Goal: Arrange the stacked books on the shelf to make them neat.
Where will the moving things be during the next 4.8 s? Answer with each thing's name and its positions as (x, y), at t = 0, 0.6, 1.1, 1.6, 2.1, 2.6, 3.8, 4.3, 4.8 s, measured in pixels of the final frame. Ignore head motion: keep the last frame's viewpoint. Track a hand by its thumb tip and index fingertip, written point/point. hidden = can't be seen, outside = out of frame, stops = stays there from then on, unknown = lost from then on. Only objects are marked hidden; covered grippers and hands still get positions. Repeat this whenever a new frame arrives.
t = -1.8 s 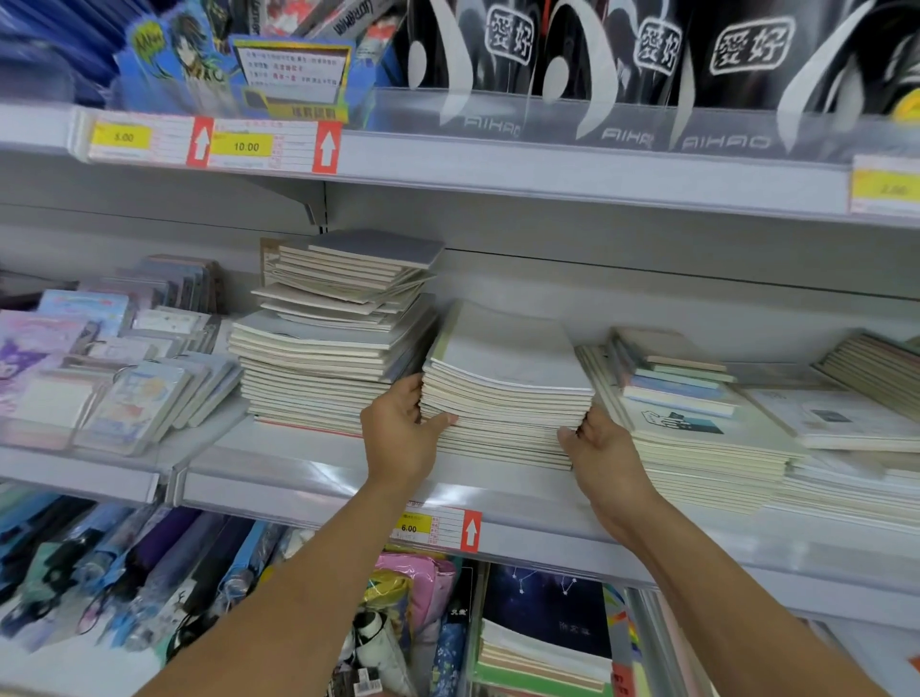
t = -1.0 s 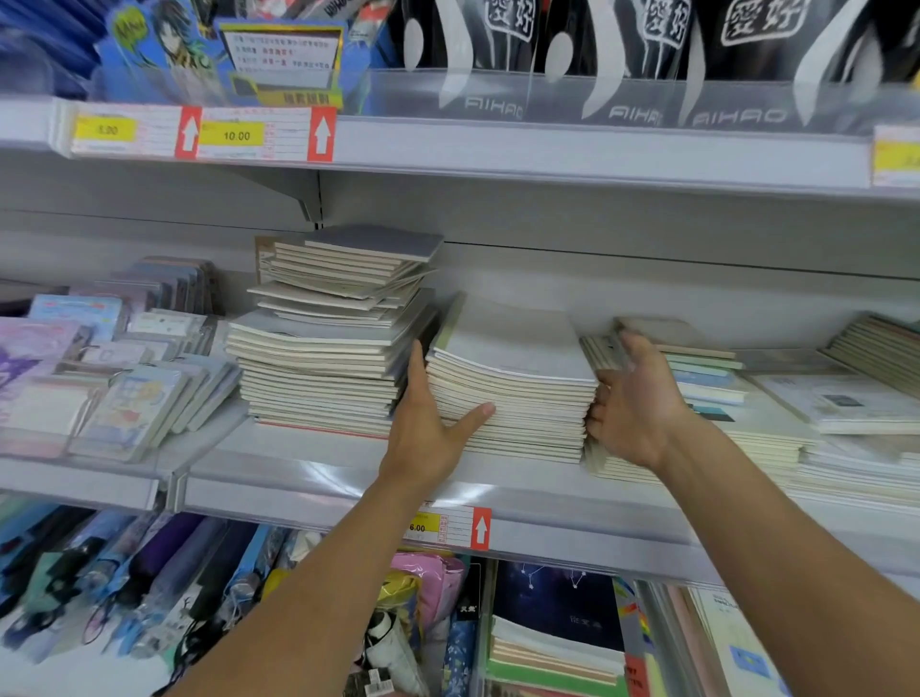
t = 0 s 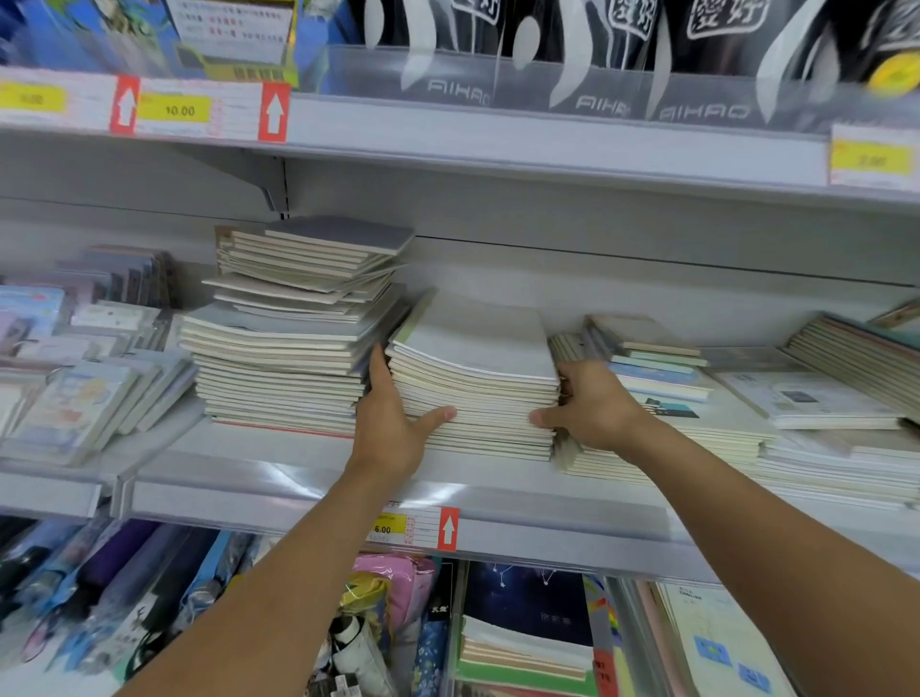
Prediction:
short stack of white-covered notebooks: (473, 375) (479, 378) (477, 377) (485, 381) (486, 394) stops
left hand: (457, 411)/(385, 340) (452, 388)/(391, 326) (456, 389)/(383, 344) (445, 425)/(392, 353) (401, 397)/(387, 377) (205, 367)/(189, 347) (255, 413)/(214, 397) stops
right hand: (529, 425)/(536, 402) (571, 315)/(522, 337) (579, 301)/(525, 353) (582, 300)/(541, 349) (430, 376)/(447, 362) (269, 382)/(349, 358) (324, 424)/(358, 422) (316, 438)/(358, 428) (323, 431)/(359, 414)

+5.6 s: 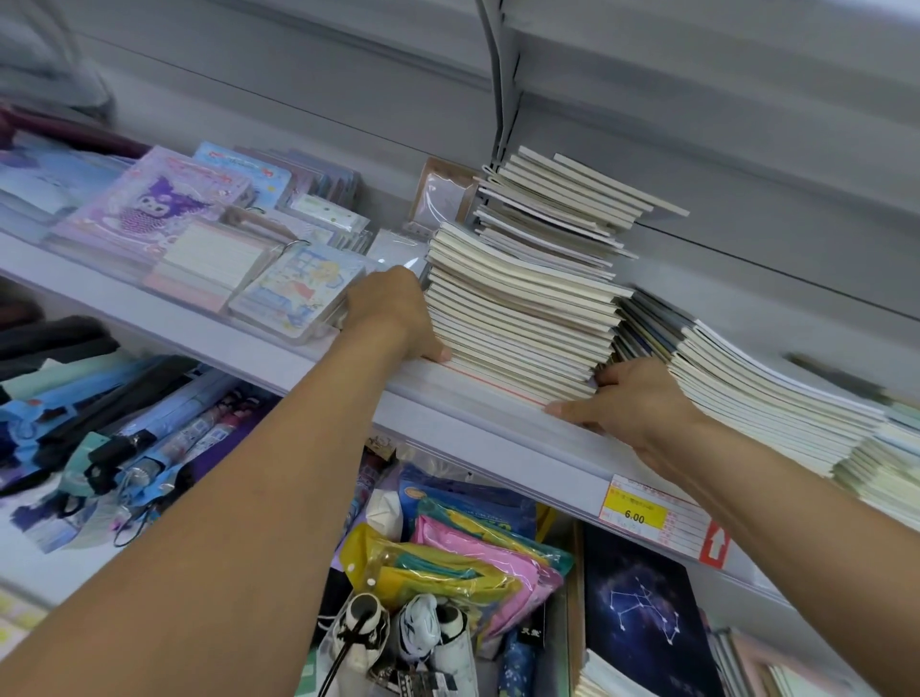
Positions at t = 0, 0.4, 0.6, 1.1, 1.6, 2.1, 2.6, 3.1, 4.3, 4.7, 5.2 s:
left hand: (465, 353)/(418, 314) (453, 372)/(421, 321) (450, 368)/(420, 317) (455, 370)/(422, 322) (464, 372)/(424, 326) (466, 370)/(427, 323) (466, 368)/(421, 322) (476, 377)/(429, 304) (464, 353)/(423, 329) stops
right hand: (538, 407)/(571, 402) (544, 408)/(591, 406) (546, 403)/(601, 398) (542, 419)/(581, 380) (548, 417)/(581, 396) (544, 413)/(580, 390) (548, 415)/(585, 405) (532, 407)/(589, 393) (547, 397)/(578, 401) (557, 398)/(572, 384) (557, 397)/(570, 397)

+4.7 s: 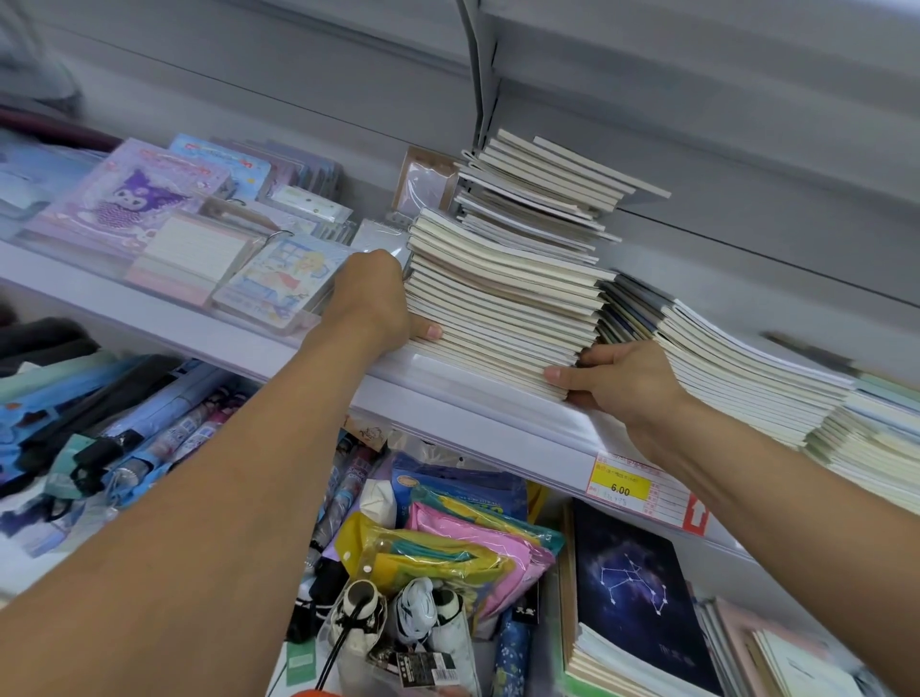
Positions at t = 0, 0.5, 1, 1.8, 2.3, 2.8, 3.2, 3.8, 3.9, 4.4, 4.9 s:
left hand: (449, 334)/(399, 311) (448, 333)/(402, 313) (463, 322)/(415, 312) (468, 322)/(437, 305) (463, 310)/(435, 287) (474, 295)/(437, 261) (499, 261)/(411, 230) (526, 266)/(434, 209) (536, 276)/(437, 208) (490, 219)/(430, 194) (505, 262)/(446, 207)
right hand: (543, 379)/(558, 366) (543, 379)/(556, 378) (541, 351)/(561, 379) (548, 358)/(557, 365) (543, 347)/(556, 360) (550, 321)/(552, 316) (548, 289)/(565, 289) (560, 286)/(570, 288) (552, 280)/(573, 273) (582, 250)/(567, 279) (546, 292)/(566, 272)

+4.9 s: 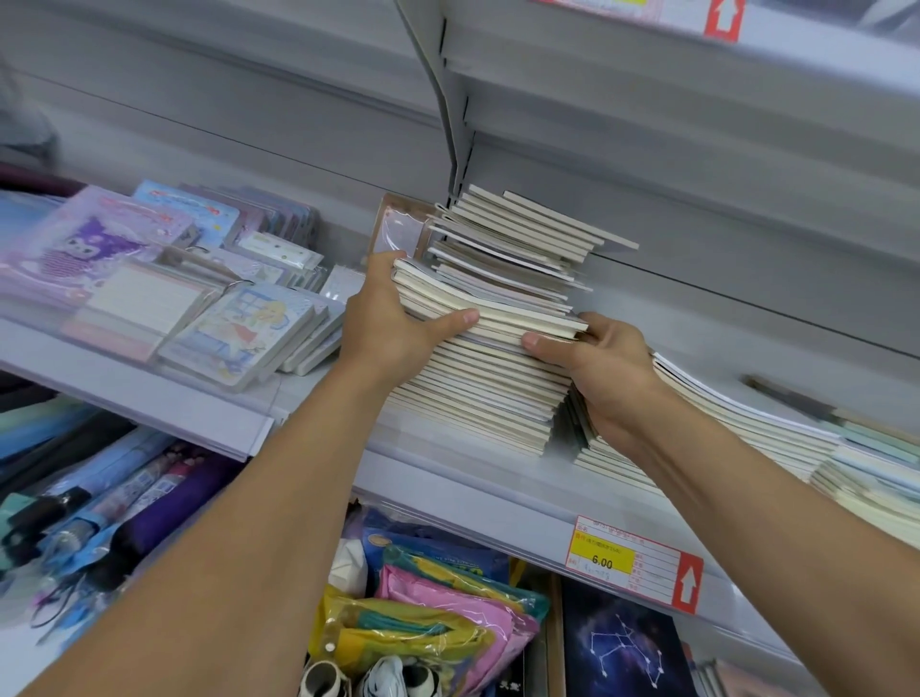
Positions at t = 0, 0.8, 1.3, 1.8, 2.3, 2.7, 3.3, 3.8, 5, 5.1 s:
left hand: (475, 312)/(415, 256) (478, 327)/(414, 255) (479, 330)/(411, 254) (461, 296)/(410, 257) (465, 297)/(414, 260) (459, 300)/(423, 264) (506, 115)/(473, 206) (476, 130)/(477, 212) (491, 127)/(461, 194) (493, 136)/(479, 211)
right hand: (519, 343)/(538, 322) (503, 348)/(547, 326) (524, 361)/(549, 328) (537, 311)/(565, 337) (550, 312)/(566, 317) (574, 292)/(577, 307) (659, 198)/(572, 243) (626, 200)/(545, 234) (635, 209)/(572, 245) (638, 207)/(595, 241)

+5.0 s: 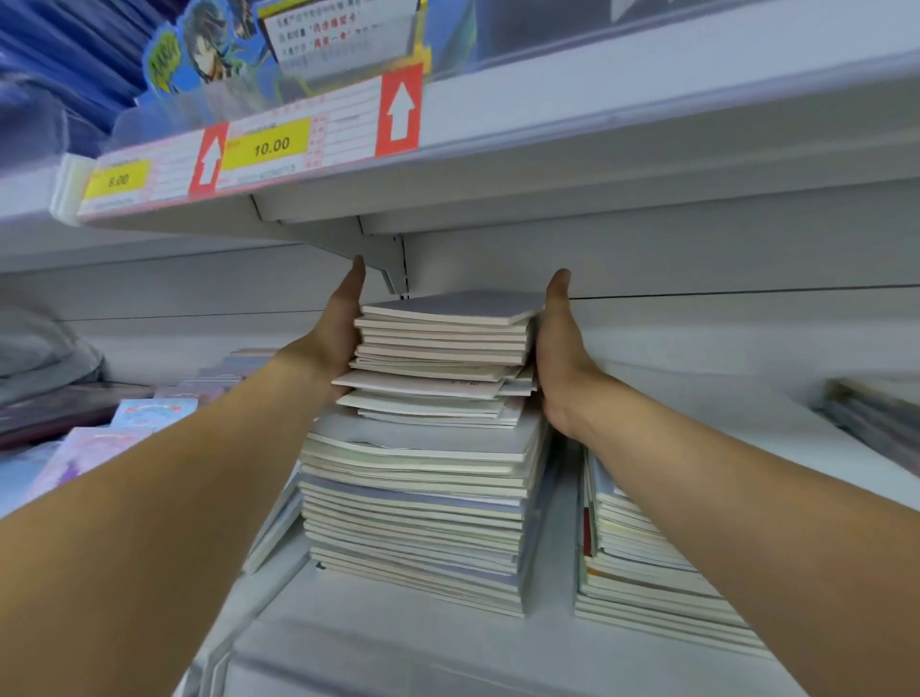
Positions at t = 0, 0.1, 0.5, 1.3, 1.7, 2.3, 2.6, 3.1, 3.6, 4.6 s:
left hand: (362, 247)/(363, 321) (371, 254)/(390, 329) (369, 255)/(413, 321) (358, 260)/(431, 319) (340, 271)/(414, 322) (382, 325)/(406, 339) (378, 293)/(410, 340) (333, 266)/(419, 320) (347, 257)/(428, 318) (311, 259)/(423, 320)
right hand: (560, 261)/(537, 300) (561, 258)/(559, 288) (540, 253)/(518, 298) (567, 272)/(532, 326) (589, 248)/(524, 291) (562, 268)/(484, 306) (553, 263)/(475, 317) (574, 250)/(483, 301) (557, 231)/(515, 278) (548, 298)/(535, 325)

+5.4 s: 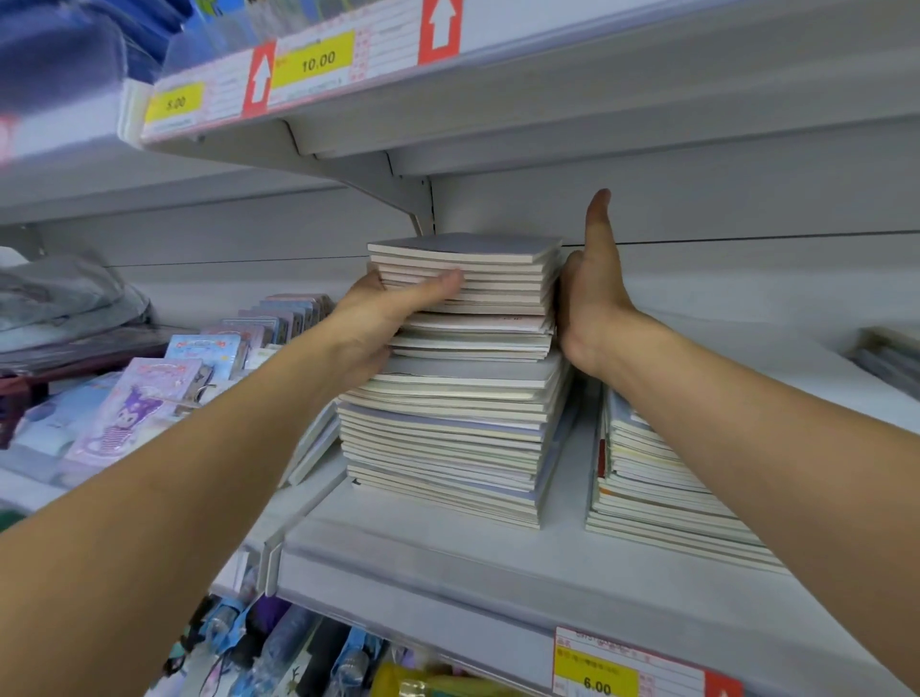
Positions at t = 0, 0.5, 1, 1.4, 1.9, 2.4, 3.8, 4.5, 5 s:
left hand: (466, 278)/(441, 279) (458, 338)/(456, 291) (466, 318)/(446, 276) (464, 330)/(449, 287) (463, 325)/(448, 281) (472, 310)/(427, 271) (456, 318)/(439, 293) (435, 284)/(425, 269) (444, 349)/(432, 276)
right hand: (591, 191)/(515, 243) (574, 192)/(496, 259) (574, 197)/(505, 252) (573, 192)/(514, 246) (574, 188)/(509, 252) (589, 186)/(524, 247) (496, 318)/(522, 265) (475, 279)/(502, 230) (478, 365)/(500, 318)

